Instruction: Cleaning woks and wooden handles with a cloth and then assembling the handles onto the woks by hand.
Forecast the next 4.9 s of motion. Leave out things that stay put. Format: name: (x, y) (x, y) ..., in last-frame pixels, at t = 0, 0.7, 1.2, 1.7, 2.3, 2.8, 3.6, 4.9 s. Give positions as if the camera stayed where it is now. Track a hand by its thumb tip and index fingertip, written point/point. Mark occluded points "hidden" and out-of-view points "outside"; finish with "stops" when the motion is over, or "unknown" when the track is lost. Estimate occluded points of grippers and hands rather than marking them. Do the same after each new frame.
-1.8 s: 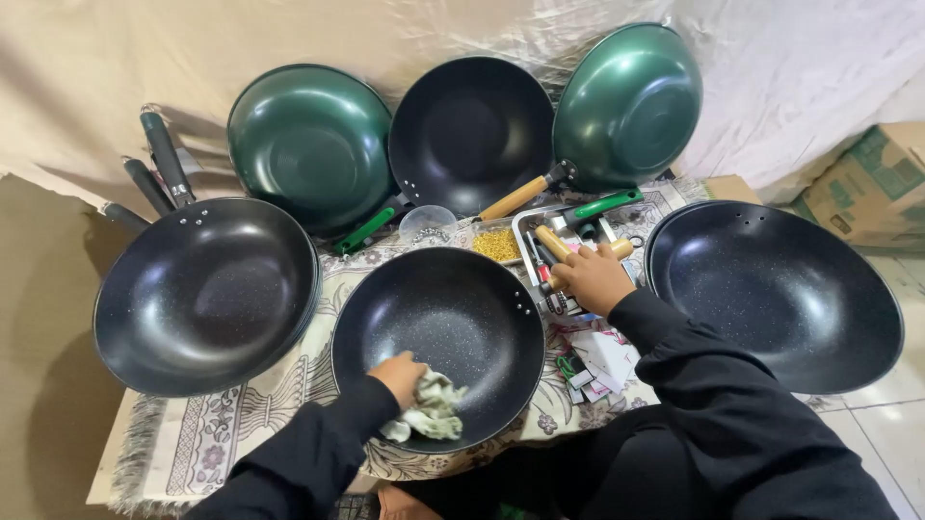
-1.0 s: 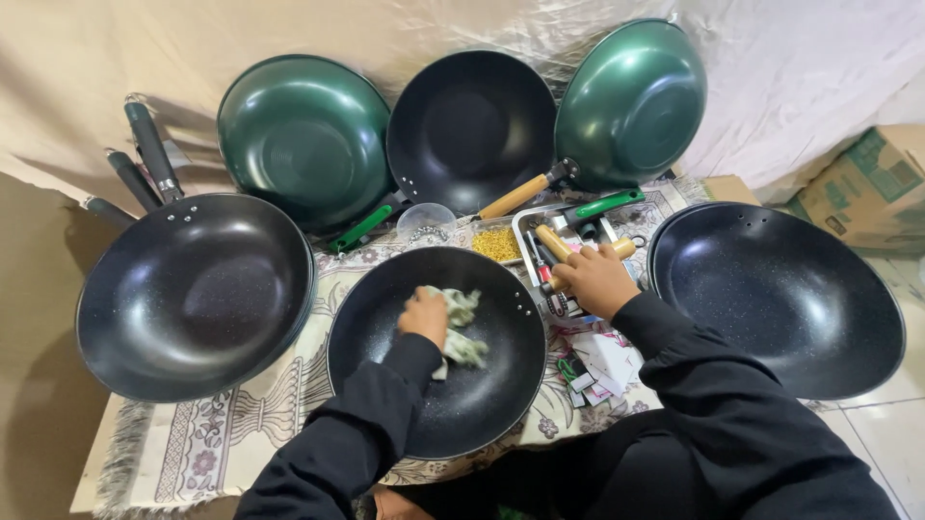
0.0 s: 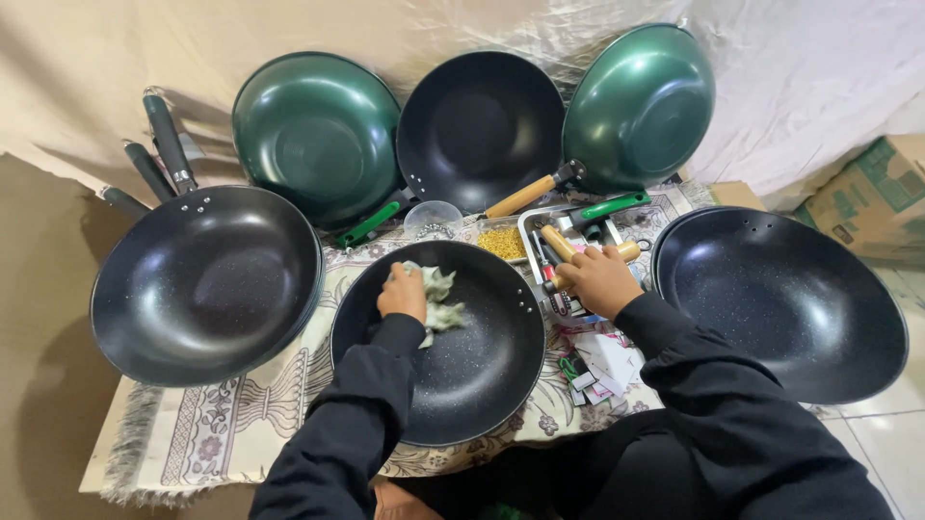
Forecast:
crumpled pale cleaning cloth: (438, 300) (488, 398) (495, 291) (388, 339) (500, 380) (454, 332) (509, 311) (581, 268)
green and black wok with wooden handle and tag: (438, 344) (436, 341) (437, 341) (438, 338) (419, 352) stops
left hand: (413, 283)/(412, 281) (483, 374)/(493, 373) (472, 277)/(477, 270) (364, 298)/(363, 300) (488, 367)/(497, 356) (431, 309)/(431, 301) (502, 287)/(506, 268) (537, 323)/(519, 275)
right hand: (569, 294)/(564, 275) (570, 297)/(563, 276) (570, 296)/(564, 278) (568, 296)/(561, 277) (555, 299)/(544, 279) (557, 296)/(542, 280) (509, 328)/(488, 270) (584, 248)/(563, 240)

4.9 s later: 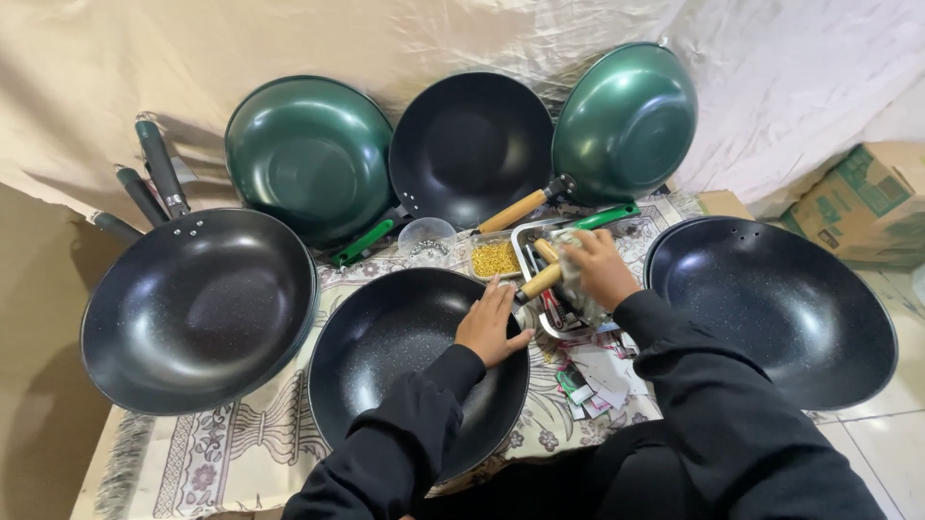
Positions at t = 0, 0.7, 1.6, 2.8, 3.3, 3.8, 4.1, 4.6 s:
crumpled pale cleaning cloth: (575, 277) (569, 262) (523, 290) (611, 272) (667, 263) (629, 110) (521, 146) (527, 222)
green and black wok with wooden handle and tag: (419, 373) (418, 373) (418, 373) (423, 371) (425, 365) (490, 368) (502, 345) (494, 325)
left hand: (534, 333)/(514, 287) (534, 333)/(513, 287) (536, 336)/(513, 291) (544, 387)/(505, 318) (511, 388)/(515, 326) (495, 361)/(506, 284) (487, 335)/(496, 269) (458, 284)/(465, 251)
right hand: (578, 258)/(556, 251) (567, 282)/(554, 255) (523, 297)/(516, 291) (618, 273)/(598, 244) (659, 270)/(637, 232) (605, 94)/(642, 14) (515, 149)/(544, 83) (541, 218)/(531, 194)

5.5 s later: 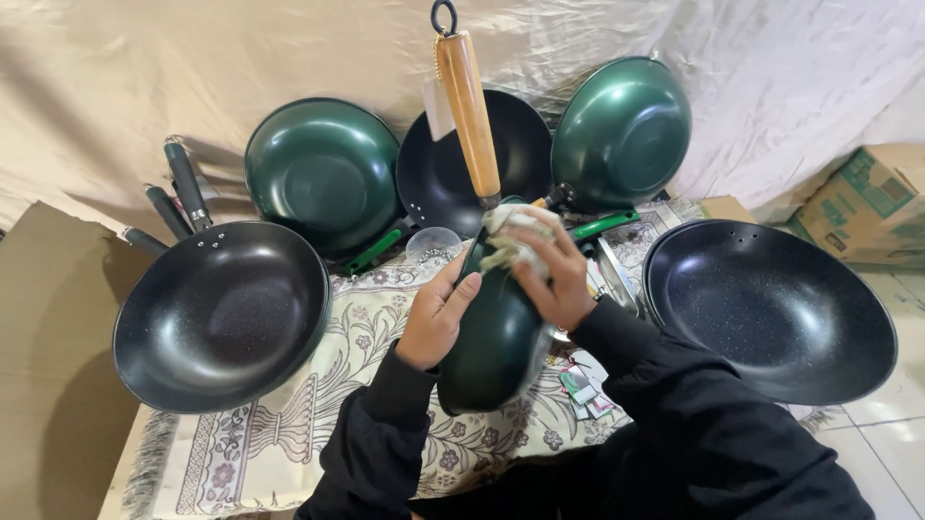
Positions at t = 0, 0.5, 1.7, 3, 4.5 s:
crumpled pale cleaning cloth: (517, 238) (551, 214) (551, 216) (502, 290) (527, 260)
left hand: (471, 269)/(477, 238) (469, 274)/(474, 244) (464, 293)/(484, 272) (460, 280)/(459, 252) (473, 299)/(487, 267)
right hand: (513, 258)/(507, 231) (559, 212)/(552, 211) (547, 223)/(545, 207) (507, 329)/(481, 300) (530, 285)/(510, 258)

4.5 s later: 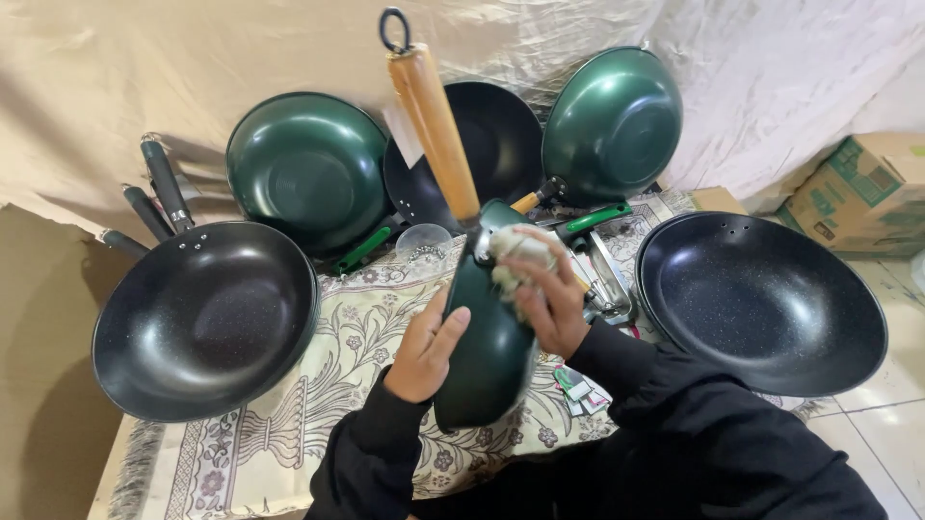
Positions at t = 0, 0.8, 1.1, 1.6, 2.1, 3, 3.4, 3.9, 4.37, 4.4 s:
crumpled pale cleaning cloth: (519, 260) (547, 240) (509, 265) (524, 226) (459, 332) (523, 301) (526, 309) (515, 315) (518, 325) (518, 326)
green and black wok with wooden handle and tag: (488, 321) (493, 325) (482, 322) (485, 323) (476, 301) (468, 316) (455, 321) (440, 332) (451, 320) (452, 321)
left hand: (464, 301)/(478, 267) (465, 317)/(471, 269) (444, 301)/(441, 258) (449, 306)/(450, 263) (436, 272)/(444, 245) (428, 296)/(419, 262) (406, 305)/(392, 276) (407, 330)/(384, 299) (439, 317)/(400, 281) (441, 316)/(400, 280)
right hand: (522, 285)/(501, 258) (535, 269)/(539, 255) (503, 300)/(494, 262) (530, 241)/(518, 214) (473, 381)/(439, 359) (513, 303)/(525, 320) (501, 323)/(508, 295) (521, 340)/(525, 344) (476, 375)/(462, 267) (473, 391)/(461, 267)

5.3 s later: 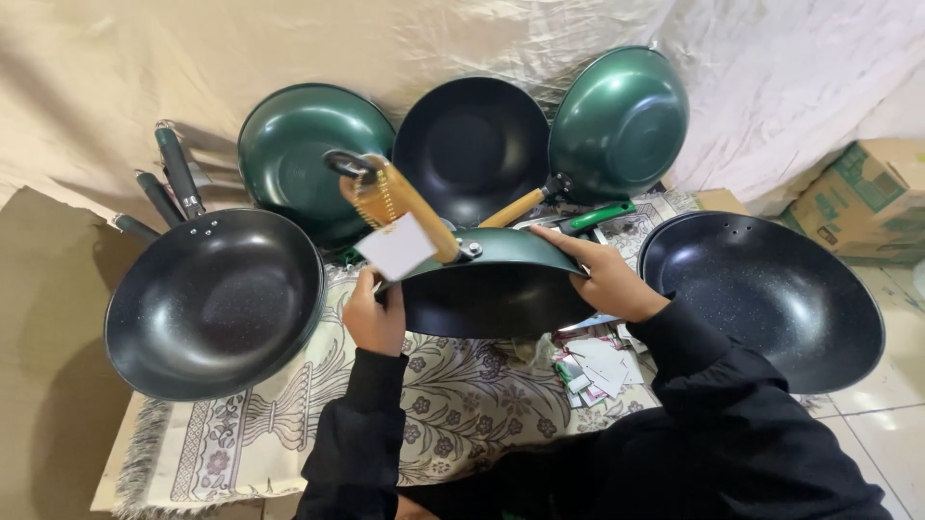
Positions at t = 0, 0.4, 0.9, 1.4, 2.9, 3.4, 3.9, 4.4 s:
green and black wok with wooden handle and tag: (488, 283) (483, 273) (442, 261) (297, 267) (205, 298) stops
left hand: (394, 278)/(387, 276) (391, 291)/(380, 296) (339, 305)/(341, 316) (228, 397)/(158, 380) (163, 397)/(97, 378) (417, 348)/(425, 334) (616, 296)/(618, 292) (663, 295)/(630, 296)
right hand: (577, 270)/(531, 219) (562, 289)/(558, 272) (543, 279)/(542, 269) (428, 273)/(424, 233) (293, 353)/(283, 298) (465, 350)/(451, 328) (690, 261)/(689, 249) (841, 314)/(860, 304)

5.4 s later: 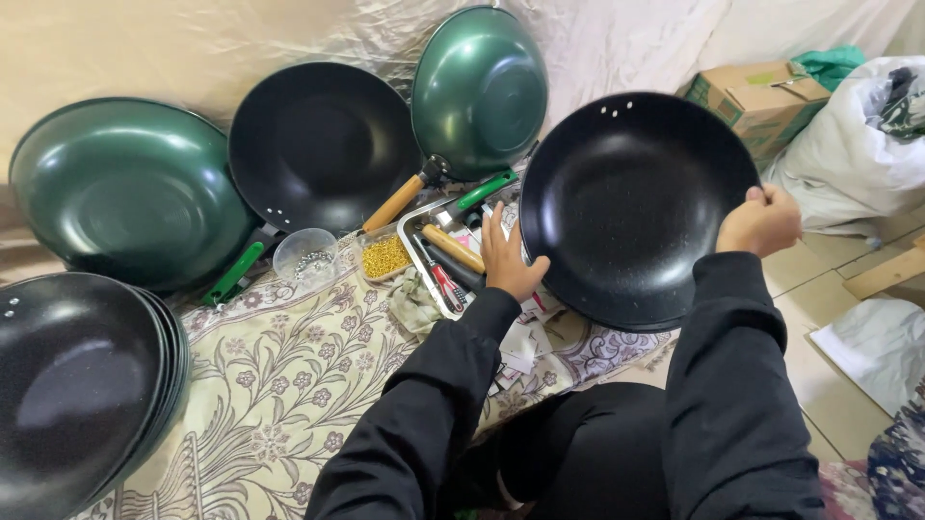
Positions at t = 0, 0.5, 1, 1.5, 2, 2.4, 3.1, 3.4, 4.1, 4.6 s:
black speckled wok without handle: (640, 209) (516, 168) (358, 297) (335, 388) (338, 389) (334, 389) (335, 392) (332, 394) (322, 397) (322, 397)
left hand: (541, 260)/(526, 221) (416, 242)/(394, 197) (255, 307)/(234, 270) (230, 375)/(232, 339) (253, 350)/(244, 312) (302, 334)/(290, 285) (317, 332)/(310, 283) (325, 328)/(321, 279) (438, 266)/(442, 246) (479, 269)/(452, 242)
right hand: (752, 197)/(755, 193) (633, 139)/(642, 130) (454, 260)/(472, 255) (431, 358)/(443, 361) (416, 322)/(400, 298) (416, 329)/(403, 303) (421, 320)/(418, 310) (420, 331)/(420, 322) (471, 255)/(469, 250) (473, 273)/(474, 242)

